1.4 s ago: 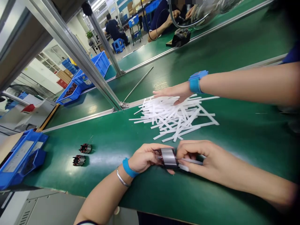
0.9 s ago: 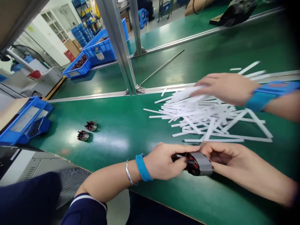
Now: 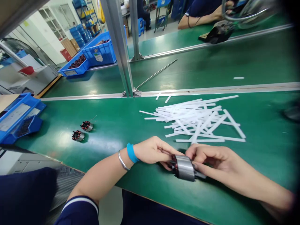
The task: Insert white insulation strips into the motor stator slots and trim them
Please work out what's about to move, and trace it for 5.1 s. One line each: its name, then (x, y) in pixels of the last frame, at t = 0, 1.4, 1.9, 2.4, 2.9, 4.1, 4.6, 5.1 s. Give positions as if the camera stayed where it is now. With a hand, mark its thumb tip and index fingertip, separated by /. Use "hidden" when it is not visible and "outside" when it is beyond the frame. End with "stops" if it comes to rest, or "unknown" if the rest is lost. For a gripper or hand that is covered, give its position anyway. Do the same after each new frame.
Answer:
steel motor stator with copper windings: (183, 167) (186, 155) (187, 162) (169, 147) (176, 148) (187, 167) (188, 168) (185, 161)
white insulation strip: (197, 173) (200, 155) (208, 161) (195, 153) (200, 162) hidden hidden hidden
white insulation strip: hidden hidden hidden hidden (213, 155) (205, 166) (229, 177) (205, 153)
short white insulation strip: (168, 99) (168, 99) (168, 99) (168, 99) (168, 99) (168, 99) (168, 99) (177, 119)
left hand: (178, 164)/(189, 159) (181, 157)/(184, 144) (179, 163)/(183, 154) (178, 153)/(173, 142) (181, 152)/(184, 142) (180, 169)/(193, 159) (187, 167)/(192, 156) (175, 160)/(185, 148)
right hand: (189, 162)/(202, 173) (194, 154)/(196, 158) (189, 158)/(203, 169) (194, 137)/(192, 140) (207, 156)/(201, 161) (192, 163)/(214, 172) (169, 97)/(170, 93) unknown

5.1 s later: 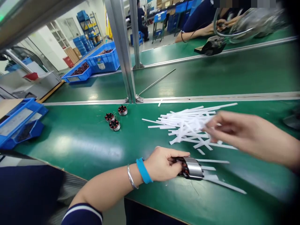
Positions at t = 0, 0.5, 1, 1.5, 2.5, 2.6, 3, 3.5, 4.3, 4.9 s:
steel motor stator with copper windings: (191, 169) (201, 177) (198, 177) (186, 158) (195, 167) (196, 168) (199, 169) (201, 172) (179, 154) (187, 157)
short white insulation strip: (181, 125) (199, 161) (209, 167) (202, 156) hidden hidden hidden hidden hidden hidden
white insulation strip: hidden hidden hidden hidden hidden hidden hidden hidden (200, 130) (208, 150)
left hand: (181, 168)/(191, 155) (184, 172)/(201, 163) (190, 173)/(202, 167) (195, 161)/(192, 156) (184, 167)/(193, 155) (186, 167)/(193, 160) (187, 167)/(196, 161) (195, 169)/(194, 163) (191, 158)/(186, 148) (192, 163)/(192, 149)

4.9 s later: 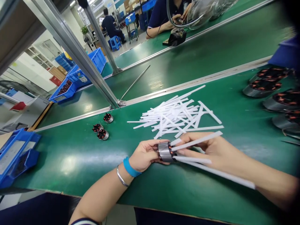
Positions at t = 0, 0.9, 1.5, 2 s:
steel motor stator with copper windings: (165, 152) (173, 160) (158, 155) (174, 157)
white insulation strip: (176, 142) (177, 152) (172, 148) (189, 152)
left hand: (168, 157)/(169, 142) (167, 162)/(172, 153) (170, 158)/(159, 134) (185, 182)/(165, 136)
right hand: (177, 150)/(177, 151) (169, 159)/(187, 164) (192, 190)/(170, 150) (173, 165)/(172, 148)

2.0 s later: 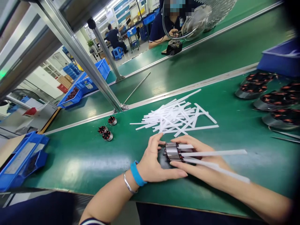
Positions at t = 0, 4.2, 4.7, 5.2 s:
steel motor stator with copper windings: (172, 152) (158, 160) (157, 160) (153, 156)
left hand: (183, 173)/(165, 134) (171, 151)/(153, 153) (169, 150)/(151, 152) (143, 129)/(138, 131)

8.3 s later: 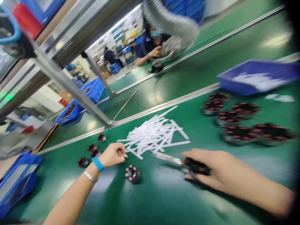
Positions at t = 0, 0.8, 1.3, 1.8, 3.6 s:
steel motor stator with copper windings: (133, 174) (133, 174) (132, 176) (135, 122) (136, 124)
steel motor stator with copper windings: hidden (292, 106) (292, 106) (292, 106) (158, 166)
black-handled scissors: (180, 162) (187, 157) (187, 158) (188, 153) (191, 171)
left hand: (124, 155)/(126, 154) (212, 114)/(205, 111) (134, 180)/(135, 170) (143, 126)/(136, 113) (175, 158)/(162, 160)
right hand: (194, 171)/(182, 160) (204, 167)/(194, 162) (196, 163)/(190, 159) (194, 160)/(193, 154) (198, 182)/(196, 168)

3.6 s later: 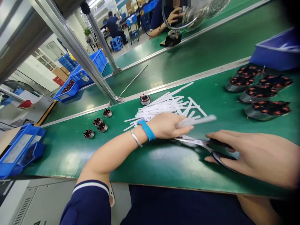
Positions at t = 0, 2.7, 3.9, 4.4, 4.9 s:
steel motor stator with copper windings: (172, 137) (138, 99) (166, 49) stops
steel motor stator with copper windings: (102, 127) (102, 127) (102, 127) (101, 129) (128, 128)
left hand: (194, 129)/(178, 132) (144, 106)/(138, 99) (163, 64)/(157, 60) (104, 133)/(98, 125) (129, 131)/(129, 133)

